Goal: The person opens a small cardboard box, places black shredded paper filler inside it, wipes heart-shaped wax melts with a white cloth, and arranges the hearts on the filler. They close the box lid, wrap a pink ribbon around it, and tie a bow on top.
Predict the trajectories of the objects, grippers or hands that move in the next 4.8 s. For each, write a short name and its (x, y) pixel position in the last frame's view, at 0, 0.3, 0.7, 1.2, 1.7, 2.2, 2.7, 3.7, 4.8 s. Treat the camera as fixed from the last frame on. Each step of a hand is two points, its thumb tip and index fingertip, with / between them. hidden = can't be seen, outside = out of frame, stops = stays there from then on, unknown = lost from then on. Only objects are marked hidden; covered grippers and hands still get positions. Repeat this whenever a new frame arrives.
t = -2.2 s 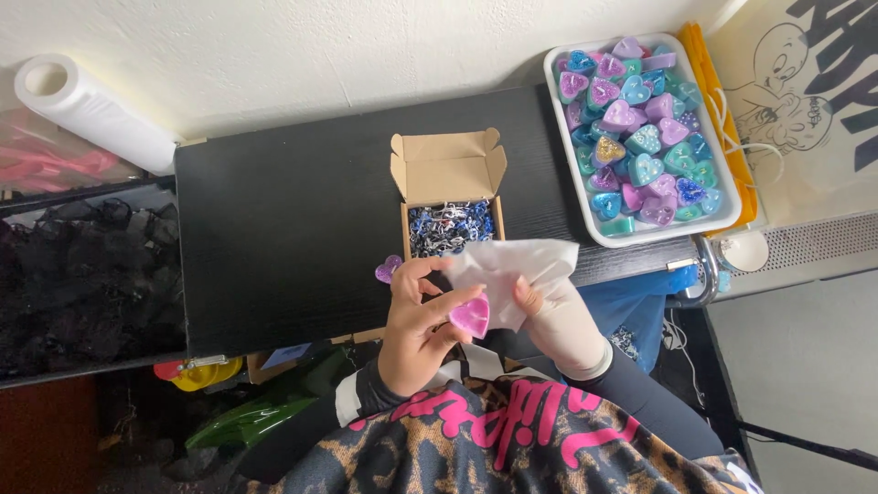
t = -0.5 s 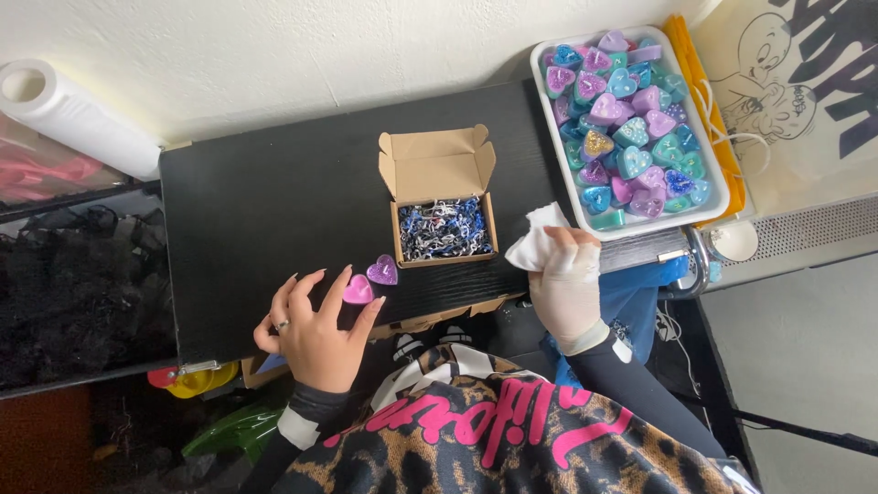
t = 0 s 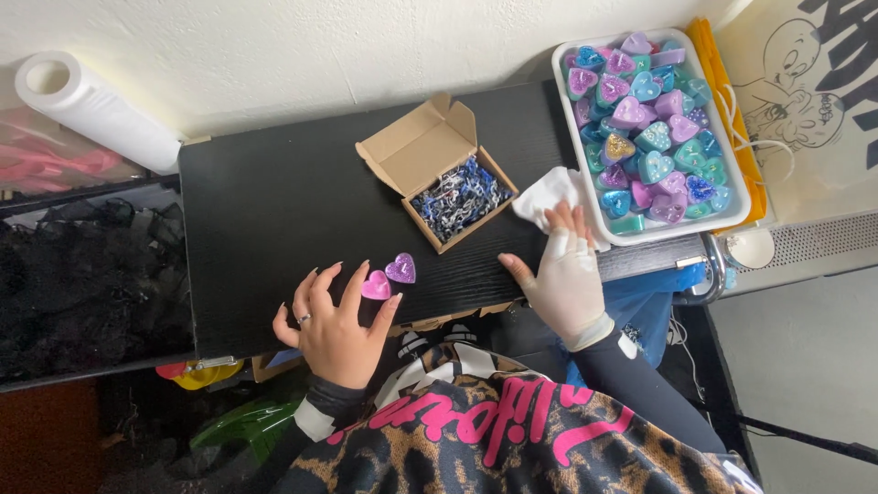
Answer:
black organza pouch: hidden hidden hidden hidden hidden (108, 276) (54, 294) (429, 307) (397, 351)
left hand: (395, 298)/(365, 269) (397, 302)/(361, 269) (386, 316)/(340, 269) (126, 276)/(114, 270) (79, 268)/(53, 278) (146, 290)/(131, 281) (78, 293)/(84, 262) (403, 369)/(410, 286) (389, 316)/(390, 317)
right hand: (503, 263)/(551, 212) (510, 240)/(555, 196) (488, 253)/(508, 213) (459, 248)/(469, 216) (465, 241)/(475, 221) (464, 241)/(474, 220) (476, 252)/(478, 237) (453, 295)/(464, 282) (446, 352)/(459, 342)

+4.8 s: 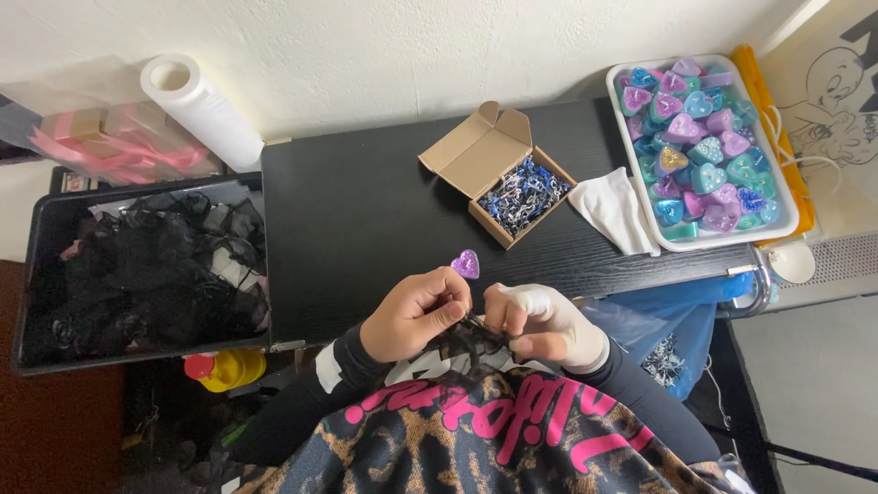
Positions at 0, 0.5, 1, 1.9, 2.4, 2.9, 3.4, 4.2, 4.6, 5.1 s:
pink heart wax melt: (439, 278) (439, 278) (439, 278) (439, 278) (439, 278) (439, 290) (510, 298) (459, 297) (452, 303) (451, 311)
black organza pouch: (471, 339) (459, 338) (460, 333) (429, 307) (421, 311) (405, 304) (465, 300) (457, 305) (458, 304) (473, 311)
left hand: (463, 306)/(461, 309) (456, 301)/(450, 304) (454, 299)/(449, 300) (429, 335)/(417, 258) (422, 330)/(424, 286) (406, 322)/(405, 287) (457, 321)/(458, 284) (470, 319)/(460, 279) (465, 318)/(468, 270) (466, 326)/(461, 301)
right hand: (520, 341)/(531, 333) (498, 349)/(512, 339) (499, 343)/(512, 333) (456, 315)/(424, 295) (458, 314)/(443, 297) (450, 306)/(425, 281) (496, 329)/(503, 286) (464, 326)/(465, 275) (467, 325)/(463, 289) (525, 325)/(529, 303)

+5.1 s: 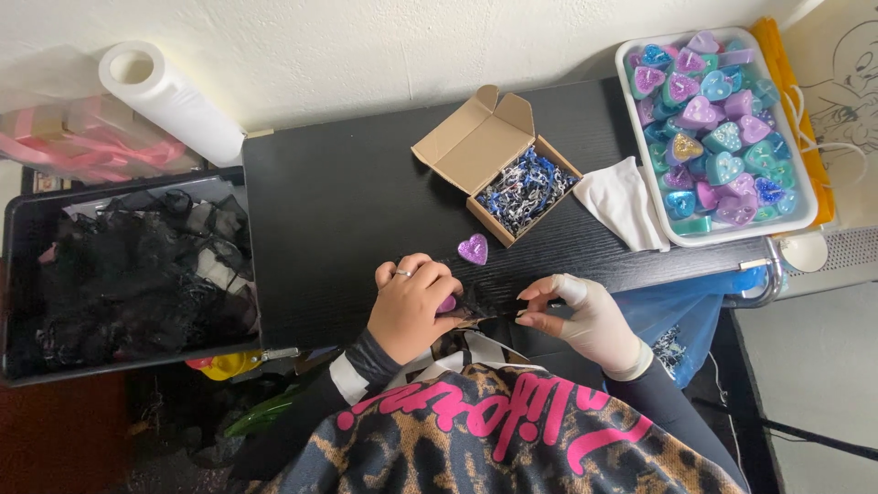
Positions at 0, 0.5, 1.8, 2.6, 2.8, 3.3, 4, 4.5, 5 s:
right hand: (522, 319)/(528, 297) (472, 325)/(480, 304) (503, 307)/(514, 289) (511, 320)/(526, 310) (513, 329)/(534, 318) (497, 326)/(502, 296) (497, 319)/(494, 296) (495, 307)/(503, 302) (578, 293)/(576, 295)

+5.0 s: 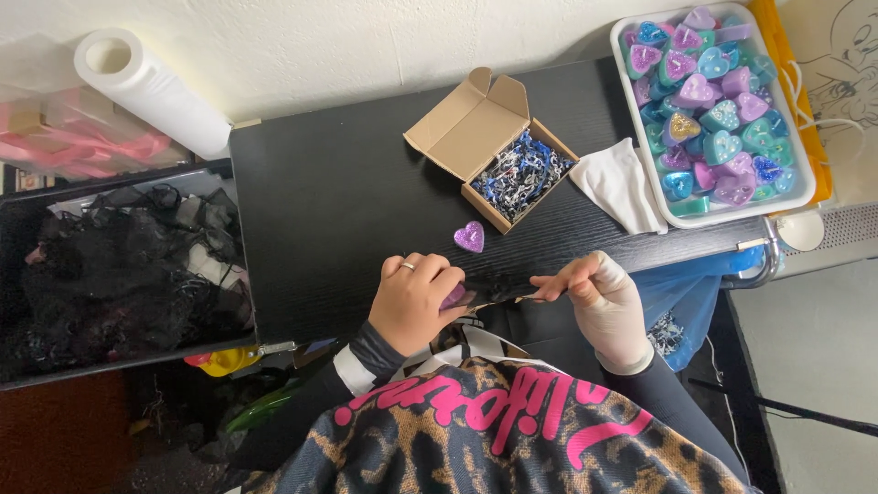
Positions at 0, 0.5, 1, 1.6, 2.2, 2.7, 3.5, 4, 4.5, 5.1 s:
pink heart wax melt: (454, 295) (456, 300) (458, 303) (526, 196) (539, 200) (528, 179) (516, 204) stops
small cardboard box with shredded filler: (497, 154) (497, 154) (497, 154) (497, 154) (524, 169) stops
black organza pouch: (480, 292) (473, 300) (464, 300) (531, 193) (540, 197) (531, 173) (519, 200) stops
left hand: (462, 310)/(459, 282) (463, 316)/(458, 281) (479, 316)/(456, 280) (495, 304)/(454, 253) (487, 287)/(445, 240) (487, 286)/(447, 239) (489, 285)/(457, 238) stops
right hand: (576, 282)/(573, 284) (509, 290)/(516, 288) (477, 305)/(478, 285) (534, 198)/(546, 183) (548, 191)/(559, 191) (538, 172)/(549, 165) (527, 205)/(524, 182) (523, 218)/(511, 190) (537, 236)/(542, 213) (510, 246)/(518, 230)

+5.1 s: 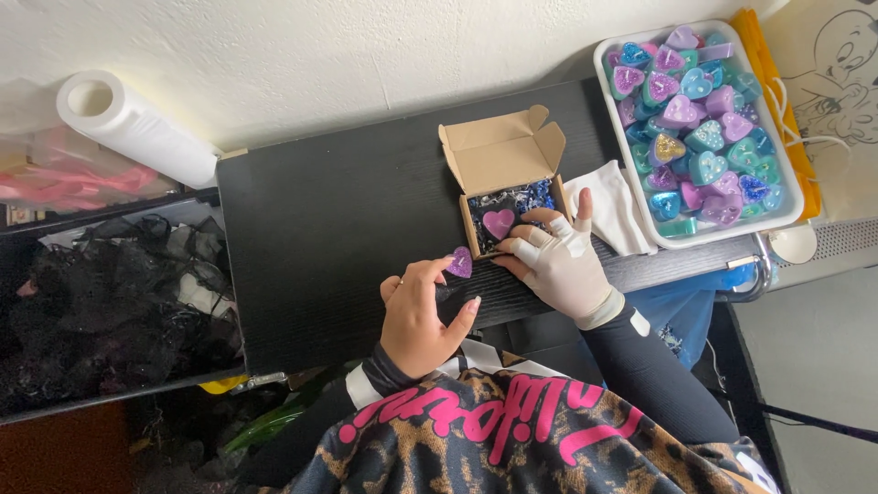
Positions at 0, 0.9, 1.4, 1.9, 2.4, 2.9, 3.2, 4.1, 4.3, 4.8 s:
purple heart wax melt: (460, 262) (460, 262) (460, 262) (460, 262) (460, 262) (460, 262) (458, 268) (492, 331) (470, 348) (468, 330)
black organza pouch: (449, 295) (451, 298) (451, 300) (451, 299) (451, 300) (457, 289) (445, 290) (403, 295) (409, 295) (425, 285)
left hand: (474, 301)/(449, 259) (475, 300)/(460, 268) (475, 301)/(461, 269) (474, 301)/(462, 271) (474, 300)/(462, 272) (475, 283)/(444, 238) (475, 285)/(455, 255) (383, 274)/(404, 242) (387, 266)/(413, 244) (411, 286)/(421, 250)
right hand: (499, 262)/(505, 246) (506, 227)/(502, 199) (508, 233)/(505, 205) (491, 263)/(499, 247) (475, 266)/(488, 247) (508, 288)/(520, 278) (509, 307)/(514, 303) (502, 347)/(482, 305) (480, 364)/(455, 329) (478, 346)/(451, 313)

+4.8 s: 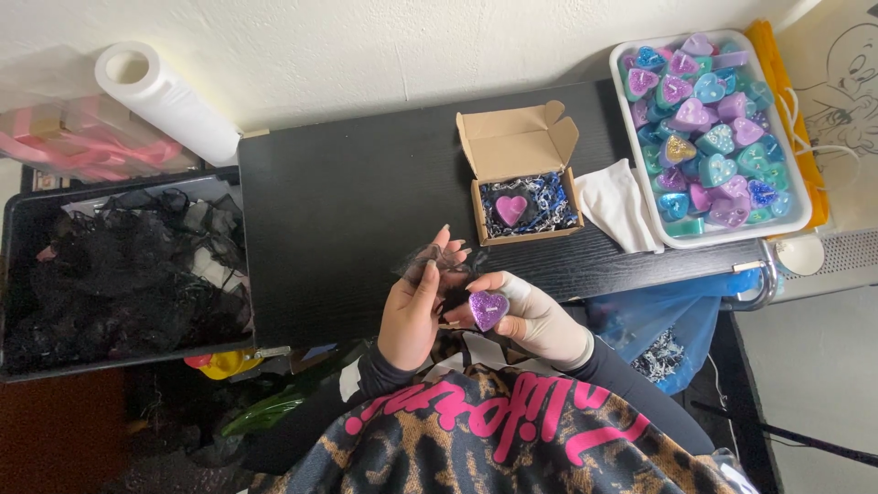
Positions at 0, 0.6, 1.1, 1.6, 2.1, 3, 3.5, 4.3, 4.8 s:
purple heart wax melt: (487, 309) (494, 309) (501, 301) (486, 305) (502, 285) (473, 286) (457, 286) (449, 284) (449, 277)
black organza pouch: (442, 268) (460, 276) (461, 264) (464, 288) (470, 287) (469, 287) (470, 283) (463, 282) (460, 277)
left hand: (430, 267)/(440, 233) (443, 288)/(439, 249) (414, 266)/(393, 226) (460, 296)/(470, 255) (488, 307)/(481, 259) (466, 297)/(478, 240) (468, 296)/(480, 263) (457, 262)/(452, 256) (439, 251)/(415, 241)
right hand: (494, 327)/(469, 294) (492, 332)/(474, 295) (498, 321)/(484, 284) (490, 328)/(472, 289) (505, 308)/(510, 269) (464, 307)/(470, 259) (472, 300)/(486, 258) (481, 299)/(498, 255) (502, 312)/(502, 267)

